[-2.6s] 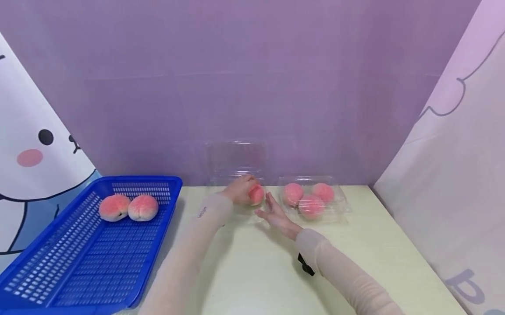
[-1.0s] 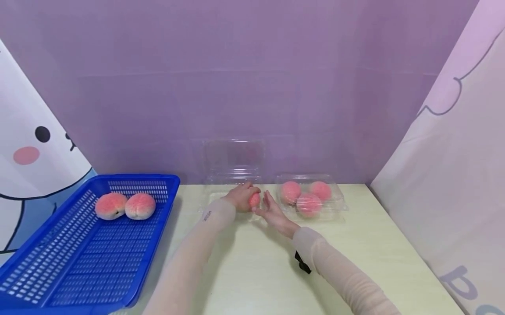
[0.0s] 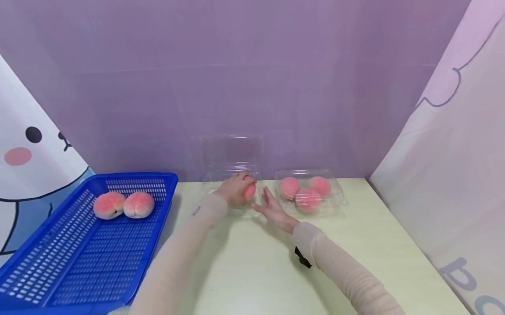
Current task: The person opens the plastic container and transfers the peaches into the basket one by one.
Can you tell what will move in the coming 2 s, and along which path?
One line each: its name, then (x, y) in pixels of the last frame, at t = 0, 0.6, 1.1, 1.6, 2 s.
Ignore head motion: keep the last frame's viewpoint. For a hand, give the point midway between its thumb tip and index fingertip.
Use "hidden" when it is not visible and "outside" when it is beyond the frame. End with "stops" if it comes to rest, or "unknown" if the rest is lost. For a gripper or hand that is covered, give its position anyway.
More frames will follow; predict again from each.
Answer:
pink peach: (245, 191) (234, 184) (220, 192) (186, 193) (156, 197)
left hand: (252, 191) (239, 188) (225, 196) (193, 195) (161, 198)

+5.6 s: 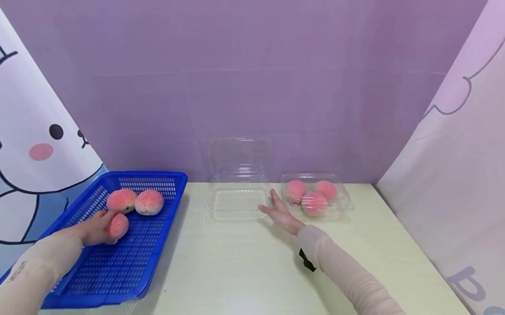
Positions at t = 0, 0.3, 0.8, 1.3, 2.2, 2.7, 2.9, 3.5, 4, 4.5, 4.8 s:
right hand: (264, 197) (264, 197) (264, 197) (265, 197) (289, 231) (341, 214) (355, 203) (340, 201) stops

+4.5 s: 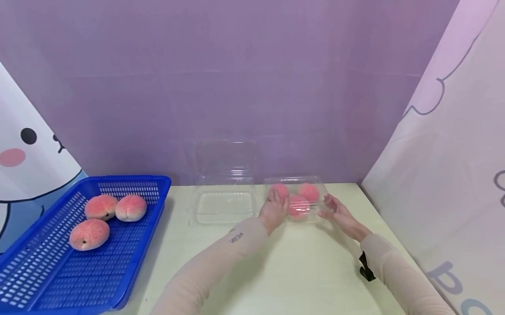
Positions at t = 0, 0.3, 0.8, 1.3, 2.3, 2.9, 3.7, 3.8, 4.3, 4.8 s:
left hand: (283, 203) (284, 205) (287, 203) (286, 202) (286, 200) (287, 203) (318, 204) (318, 203) (323, 203) (326, 203)

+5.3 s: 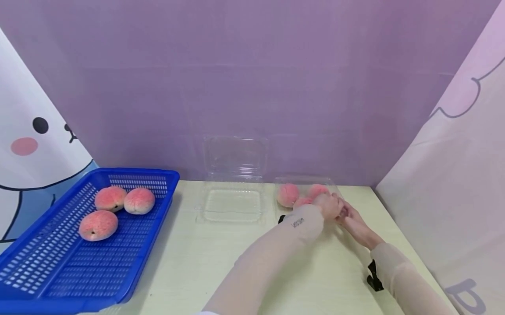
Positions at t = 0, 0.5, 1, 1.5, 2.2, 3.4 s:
clear plastic clamshell container: (307, 200) (307, 198) (306, 199) (306, 200) (307, 197) (303, 188)
left hand: (335, 207) (332, 202) (333, 205) (303, 200) (290, 178) (278, 149)

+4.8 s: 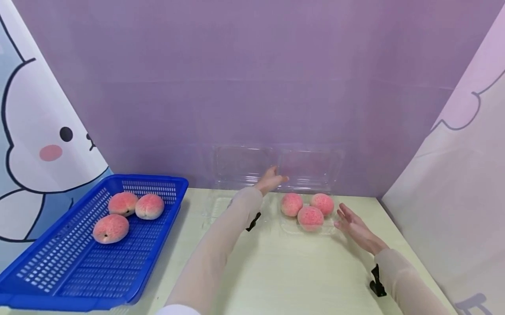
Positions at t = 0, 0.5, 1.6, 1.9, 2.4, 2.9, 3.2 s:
left hand: (282, 172) (288, 182) (299, 201) stops

